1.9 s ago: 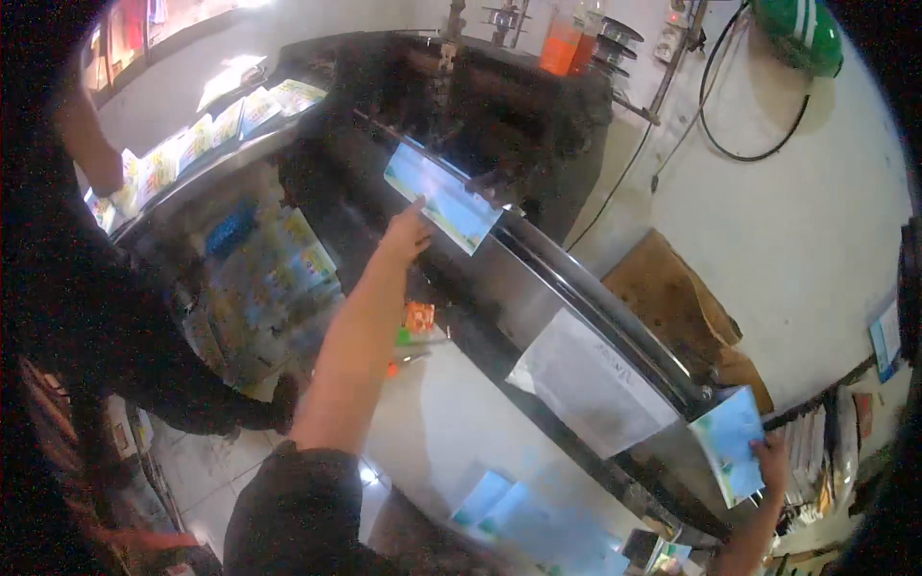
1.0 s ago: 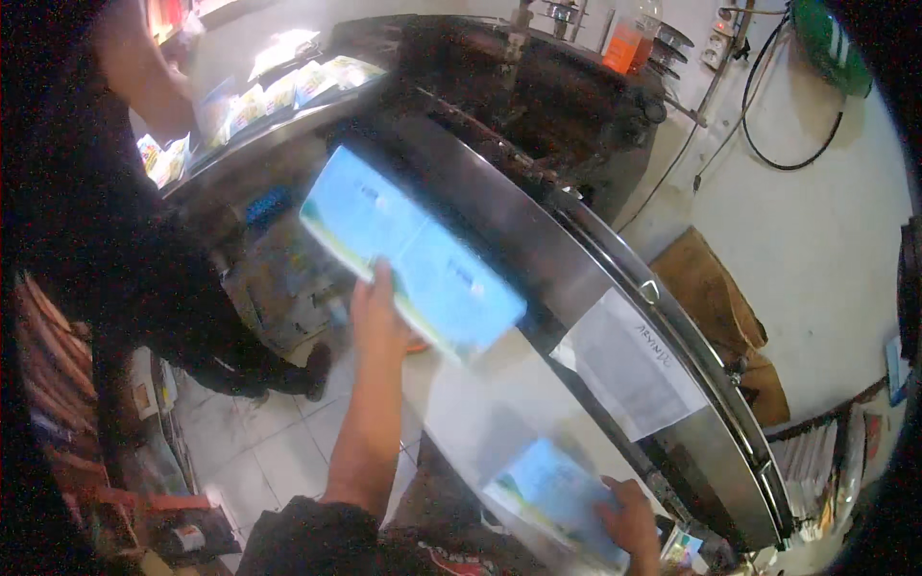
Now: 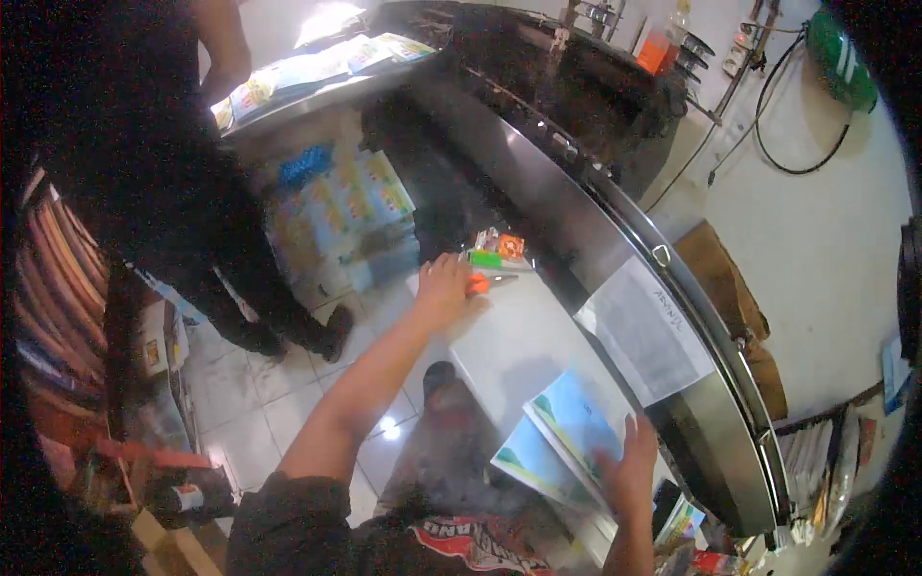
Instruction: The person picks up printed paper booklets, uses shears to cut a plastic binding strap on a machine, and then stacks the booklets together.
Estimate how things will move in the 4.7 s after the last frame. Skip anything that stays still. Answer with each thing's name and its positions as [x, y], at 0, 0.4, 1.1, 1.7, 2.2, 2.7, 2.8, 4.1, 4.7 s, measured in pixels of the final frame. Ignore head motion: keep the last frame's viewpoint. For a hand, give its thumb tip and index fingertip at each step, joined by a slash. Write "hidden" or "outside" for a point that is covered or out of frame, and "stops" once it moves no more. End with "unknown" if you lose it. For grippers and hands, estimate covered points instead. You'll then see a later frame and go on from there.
light blue printed booklet: [581, 429] [593, 444] [587, 436] stops
orange-handled pliers: [480, 284] [486, 284] [589, 353] [617, 127] [577, 109] [573, 104] [578, 105] [572, 111] [568, 113]
left hand: [481, 297]/[468, 265] [487, 297]/[475, 270] [586, 373]/[584, 338] [574, 249]/[572, 236] [591, 271]/[587, 264] [589, 267]/[585, 264] [590, 266]/[585, 264] [585, 272]/[580, 267] [522, 143]/[517, 144]
right hand: [596, 460]/[627, 422] [547, 483]/[576, 446] [559, 398]/[600, 340] [612, 156]/[629, 136] [587, 120]/[591, 116] [581, 117]/[586, 114] [582, 118]/[587, 114] [570, 126]/[583, 117] [568, 127]/[575, 118]

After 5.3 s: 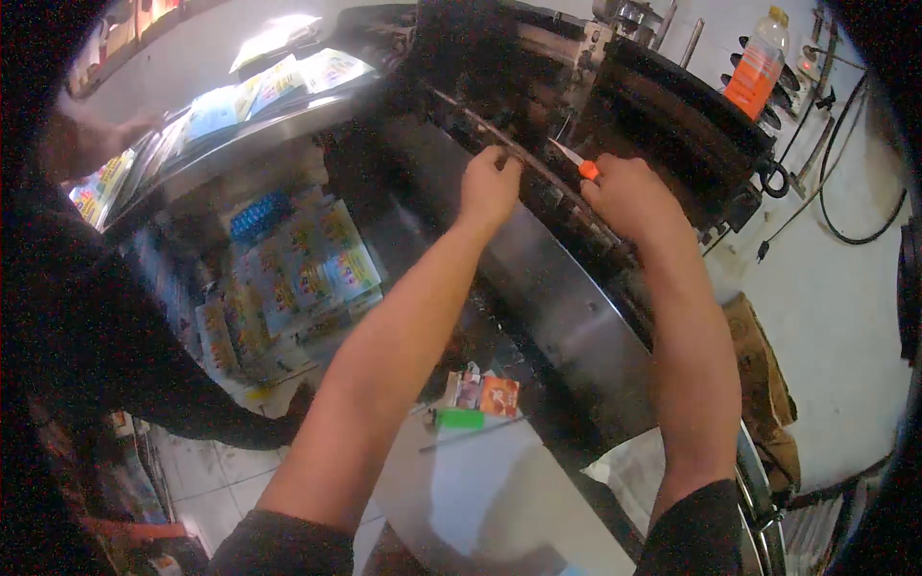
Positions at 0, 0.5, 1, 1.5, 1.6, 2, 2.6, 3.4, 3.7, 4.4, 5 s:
orange-handled pliers: [586, 168] [585, 168] [578, 170] [582, 173] [582, 173] [580, 190] [594, 183] [588, 175] [570, 153] [576, 158] [614, 165]
left hand: [517, 156]/[511, 153] [526, 148]/[521, 150] [533, 145]/[525, 145] [557, 143]/[538, 143] [560, 143]/[539, 142] [556, 155]/[538, 154] [525, 169]/[525, 160] [512, 197]/[516, 182] [508, 196]/[514, 185] [497, 195]/[506, 185] [499, 482]/[509, 449]
right hand: [594, 185]/[602, 177] [585, 186]/[595, 178] [574, 190]/[590, 183] [582, 194]/[590, 185] [582, 194]/[590, 185] [580, 209]/[589, 203] [602, 207]/[607, 195] [585, 197]/[599, 187] [565, 180]/[580, 170] [563, 182]/[588, 173] [626, 184]/[629, 177]

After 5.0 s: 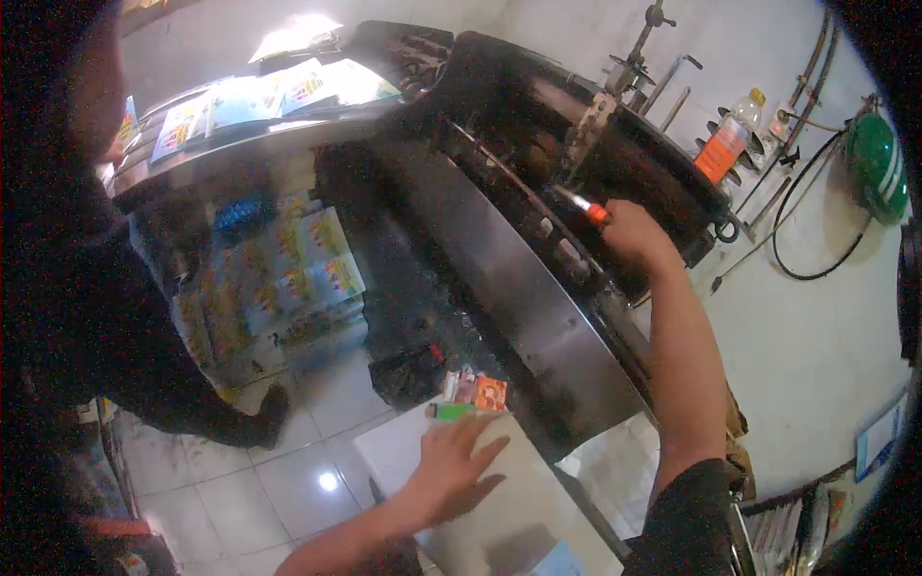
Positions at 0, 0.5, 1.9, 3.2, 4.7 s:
orange-handled pliers: [595, 212] [587, 201] [584, 199] [580, 193] [578, 187]
left hand: [495, 472]/[504, 442] [485, 497]/[496, 482] [483, 498]/[490, 485] stops
right hand: [604, 229]/[606, 222] [584, 223]/[597, 213] [595, 203]/[605, 198] [592, 199]/[601, 194] [596, 193]/[601, 189]

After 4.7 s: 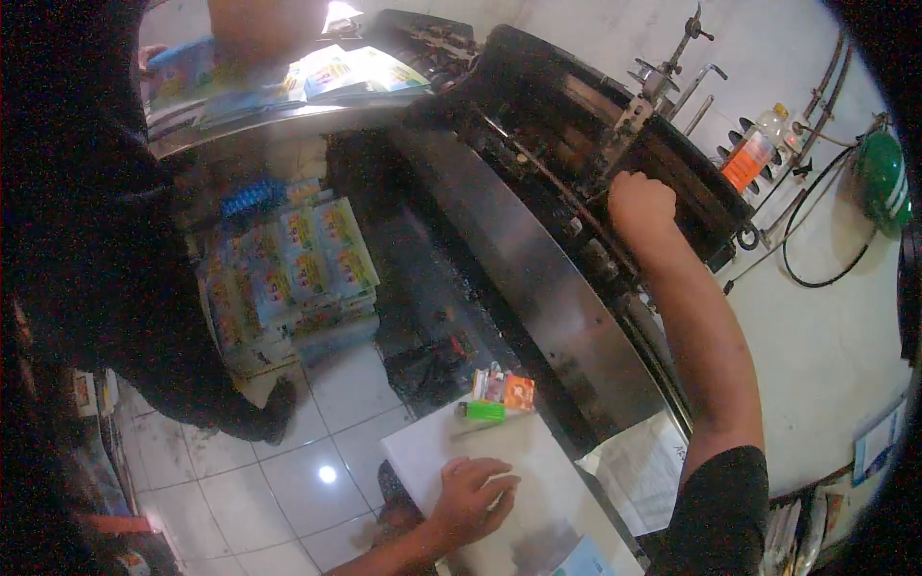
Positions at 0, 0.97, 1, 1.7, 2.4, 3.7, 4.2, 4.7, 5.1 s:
orange-handled pliers: [608, 187] [609, 187] [608, 186] [609, 186] [605, 187] [620, 195] [506, 499] [497, 484] [497, 484]
left hand: [507, 495]/[515, 481] [507, 493]/[515, 480] [506, 493]/[515, 480] [506, 493]/[517, 477] [504, 490]/[512, 476] [503, 487]/[511, 477] [462, 482]/[453, 457] [470, 499]/[463, 467] [486, 434]/[482, 407]
right hand: [626, 194]/[630, 190] [624, 198]/[628, 192] [624, 197]/[628, 192] [621, 193]/[625, 190] [619, 195]/[623, 193] [630, 210]/[638, 210] [504, 500]/[505, 480] [521, 480]/[532, 442] [539, 451]/[549, 425]

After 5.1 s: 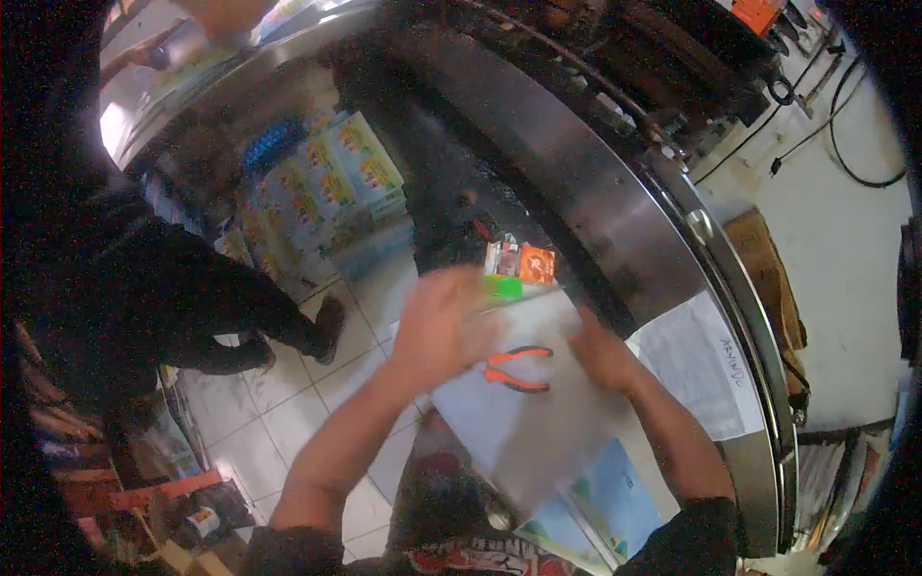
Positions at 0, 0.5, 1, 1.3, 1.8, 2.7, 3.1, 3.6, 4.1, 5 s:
left hand: [492, 314]/[485, 282] [484, 153]/[484, 163] [493, 167]/[491, 177] [494, 170]/[493, 181] [493, 170]/[490, 189] [490, 169]/[490, 188] [494, 167]/[495, 177] [497, 171]/[488, 178] [501, 180]/[485, 177] [503, 182]/[490, 174]
right hand: [567, 336]/[579, 306] [571, 346]/[579, 331] [574, 348]/[580, 331] [575, 348]/[582, 333] [577, 348]/[582, 333] [578, 348]/[583, 335] [578, 369]/[588, 354] [584, 372]/[598, 362] stops

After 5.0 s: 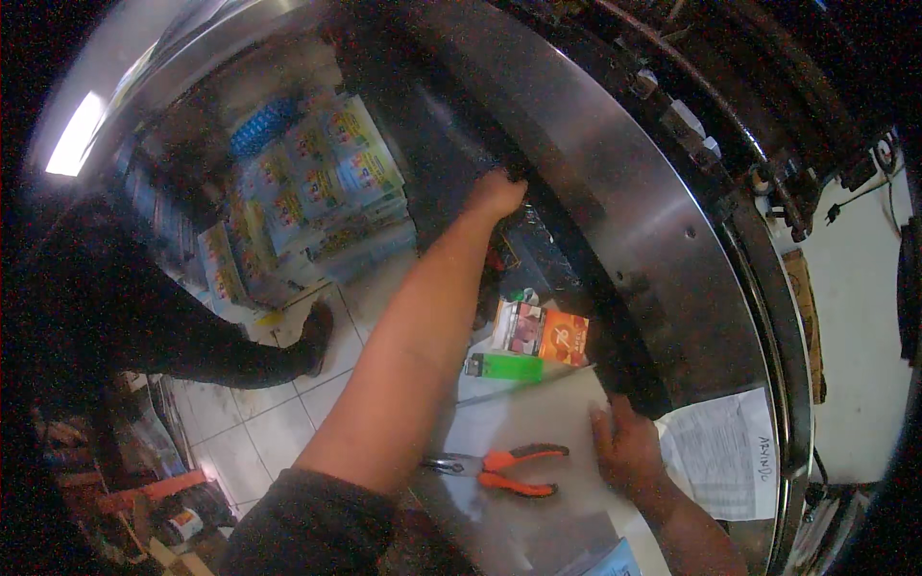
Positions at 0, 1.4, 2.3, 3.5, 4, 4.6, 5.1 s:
left hand: [525, 183]/[511, 172] [616, 43]/[607, 39] [621, 52]/[610, 49] [620, 72]/[614, 36] [615, 36]/[598, 18] [631, 82]/[618, 37] [517, 85]/[506, 73]

